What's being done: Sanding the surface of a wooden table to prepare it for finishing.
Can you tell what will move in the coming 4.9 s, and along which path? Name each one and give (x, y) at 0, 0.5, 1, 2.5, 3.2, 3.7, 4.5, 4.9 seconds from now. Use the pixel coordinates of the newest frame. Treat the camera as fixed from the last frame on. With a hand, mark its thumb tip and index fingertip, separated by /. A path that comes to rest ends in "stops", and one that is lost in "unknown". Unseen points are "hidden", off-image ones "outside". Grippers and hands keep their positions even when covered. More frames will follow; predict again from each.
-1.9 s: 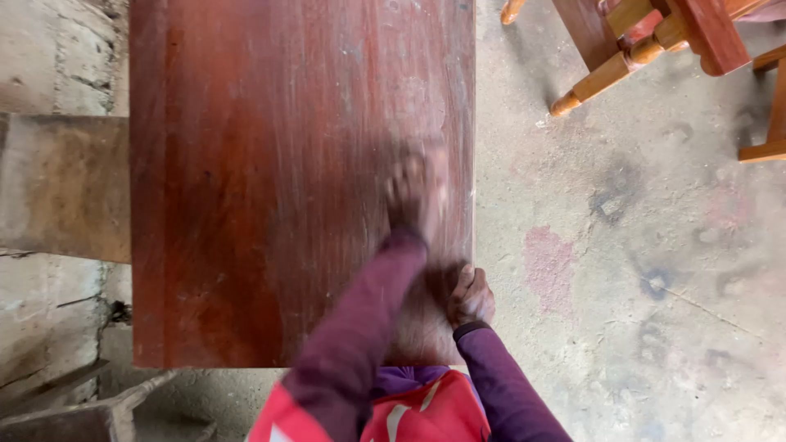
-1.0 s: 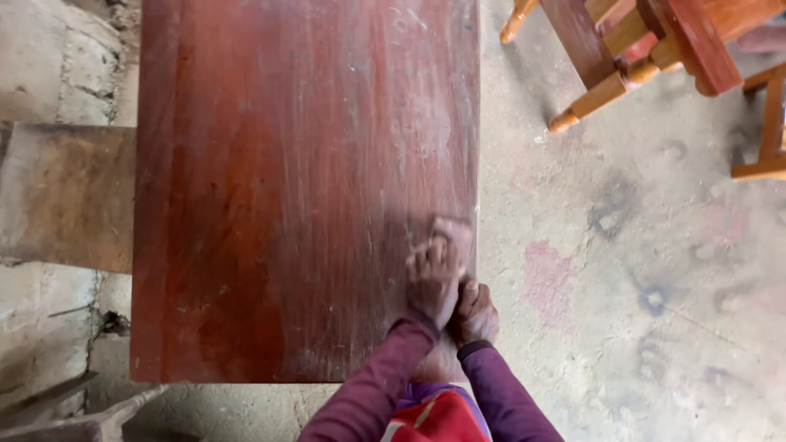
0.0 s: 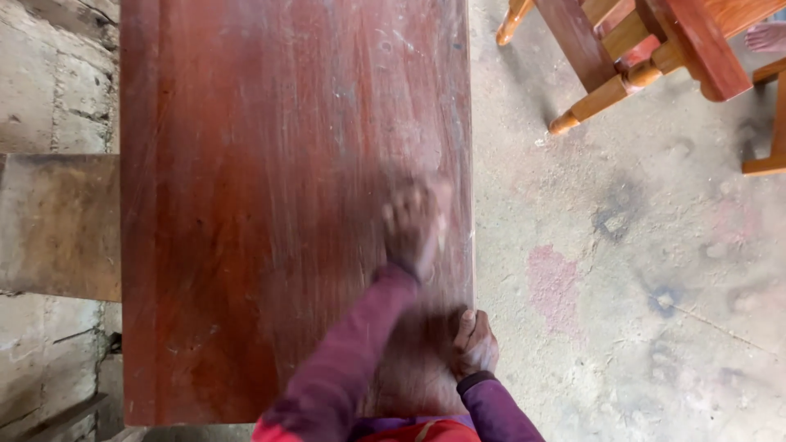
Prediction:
sanding block wrapped in sandpaper: (429, 215) (413, 186) (402, 210) (406, 255) (402, 242) (402, 213) (397, 319) (402, 201)
left hand: (432, 216)/(423, 184) (426, 188)/(408, 160) (414, 209)/(391, 180) (417, 254)/(402, 222) (409, 245)/(398, 218) (400, 216)/(393, 195) (407, 319)/(391, 289) (398, 200)/(388, 183)

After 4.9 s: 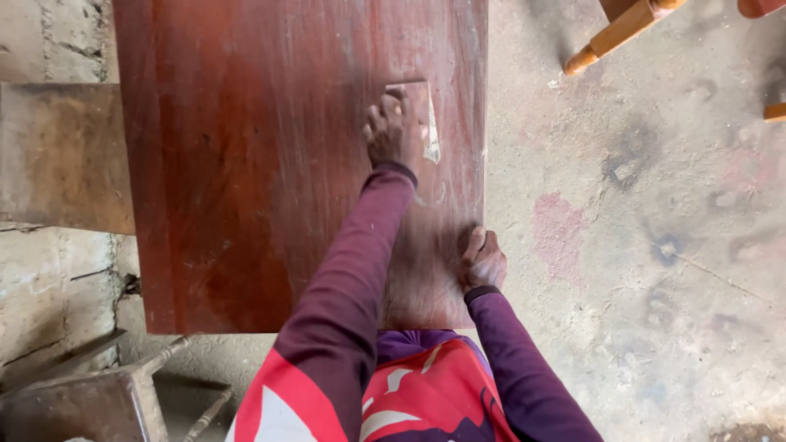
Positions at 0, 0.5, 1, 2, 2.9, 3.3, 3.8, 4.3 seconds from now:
sanding block wrapped in sandpaper: (413, 120) (409, 219) (426, 203) (424, 204) (411, 114) (366, 308) (373, 267) (368, 311)
left hand: (408, 118)/(399, 99) (419, 237)/(402, 198) (434, 209)/(422, 179) (433, 217)/(420, 184) (415, 124)/(404, 87) (379, 318)/(365, 290) (311, 282)/(304, 264) (196, 193)/(167, 179)
right hand: (479, 229)/(477, 241) (480, 228)/(477, 240) (478, 230)/(475, 242) (481, 228)/(476, 240) (481, 225)/(479, 237) (478, 228)/(478, 237) (372, 271)/(372, 247) (360, 314)/(365, 292)

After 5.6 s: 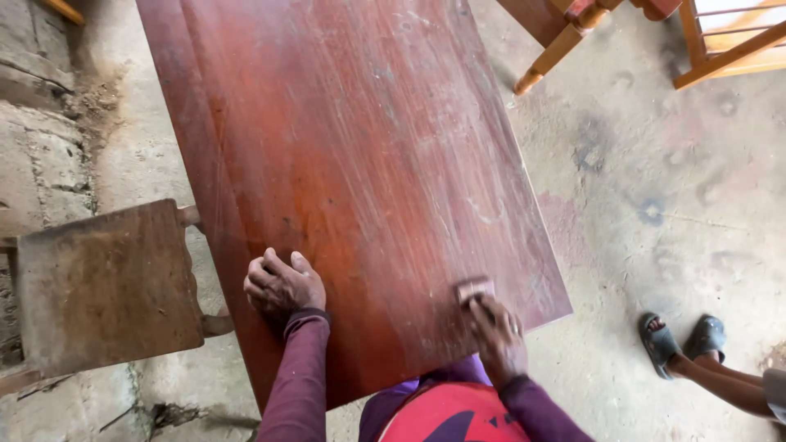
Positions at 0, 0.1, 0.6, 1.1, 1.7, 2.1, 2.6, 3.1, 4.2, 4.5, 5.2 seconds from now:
sanding block wrapped in sandpaper: (479, 309) (480, 323) (419, 128) (476, 247) (451, 176) (438, 151) (494, 306) (448, 127) (465, 117) (533, 289) (494, 115)
right hand: (474, 324)/(475, 303) (473, 337)/(476, 314) (413, 122)/(410, 95) (472, 249)/(465, 225) (447, 174)/(441, 149) (435, 154)/(428, 124) (489, 312)/(487, 285) (441, 122)/(436, 99) (456, 117)/(452, 97) (522, 289)/(521, 264) (489, 107)/(483, 87)

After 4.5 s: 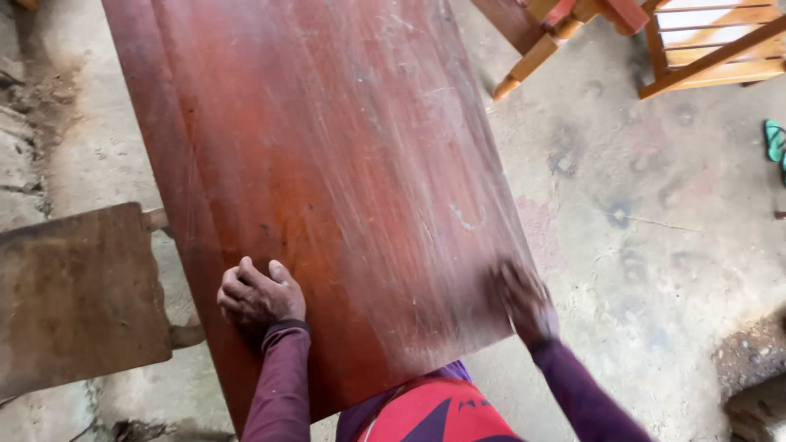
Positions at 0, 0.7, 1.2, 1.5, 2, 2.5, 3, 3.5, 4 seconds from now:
sanding block wrapped in sandpaper: (516, 292) (479, 121) (447, 347) (395, 220) (333, 64) (436, 348) (371, 59) (425, 301) (371, 143)
left hand: (272, 264)/(247, 259) (273, 263)/(247, 257) (261, 262)/(233, 261) (202, 238)/(160, 258) (210, 240)/(184, 258) (205, 240)/(180, 262) (210, 242)/(179, 256) (211, 242)/(189, 264) (211, 245)/(181, 260)
right hand: (506, 292)/(504, 268) (474, 113)/(468, 93) (440, 352)/(439, 330) (385, 215)/(379, 197) (322, 68)/(312, 47) (426, 352)/(430, 329) (356, 36)/(353, 40) (420, 343)/(421, 322) (361, 136)/(356, 118)

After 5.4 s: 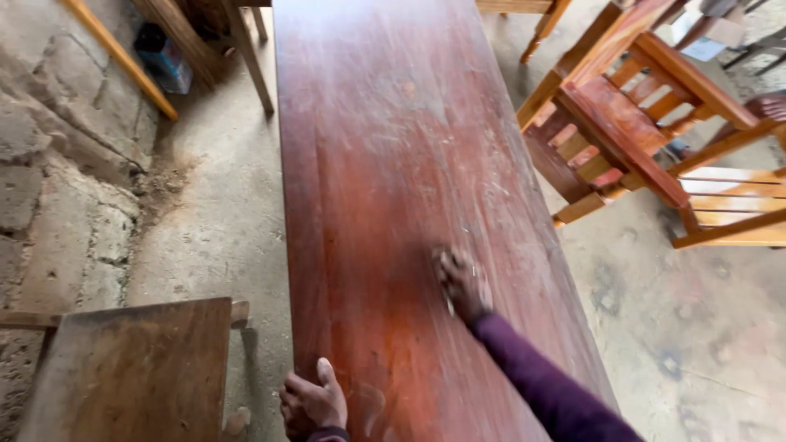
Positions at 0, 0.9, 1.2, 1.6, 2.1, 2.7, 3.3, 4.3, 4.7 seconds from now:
sanding block wrapped in sandpaper: (451, 280) outside (455, 337) (433, 247) outside (483, 384) (476, 303) (524, 397) (471, 210)
right hand: (444, 278)/(441, 260) outside (448, 333)/(447, 312) (427, 243)/(424, 225) outside (470, 375)/(474, 350) (465, 300)/(464, 278) (514, 397)/(514, 374) (463, 201)/(461, 190)

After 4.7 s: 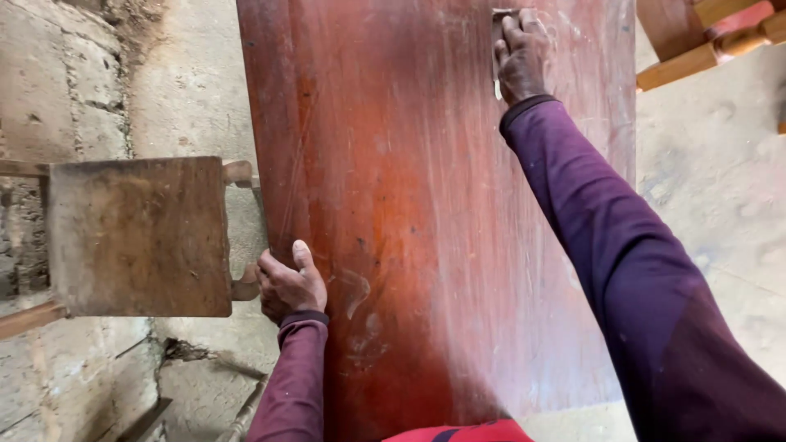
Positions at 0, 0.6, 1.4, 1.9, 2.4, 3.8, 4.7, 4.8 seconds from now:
sanding block wrapped in sandpaper: (513, 54) (487, 420) (447, 237) (434, 344) (419, 35) (433, 114) (411, 17) (412, 23)
left hand: (297, 243)/(269, 251) (306, 290)/(265, 293) (311, 297)/(275, 301) (297, 299)/(280, 304) (300, 296)/(279, 300) (301, 302)/(275, 302) (298, 300)/(269, 302) (298, 298)/(269, 300)
right hand: (505, 39)/(505, 20) (476, 420)/(478, 400) (439, 234)/(432, 210) (425, 342)/(421, 317) (412, 27)/(410, 15) (430, 107)/(429, 90) (401, 38)/outside (406, 30)/(397, 1)

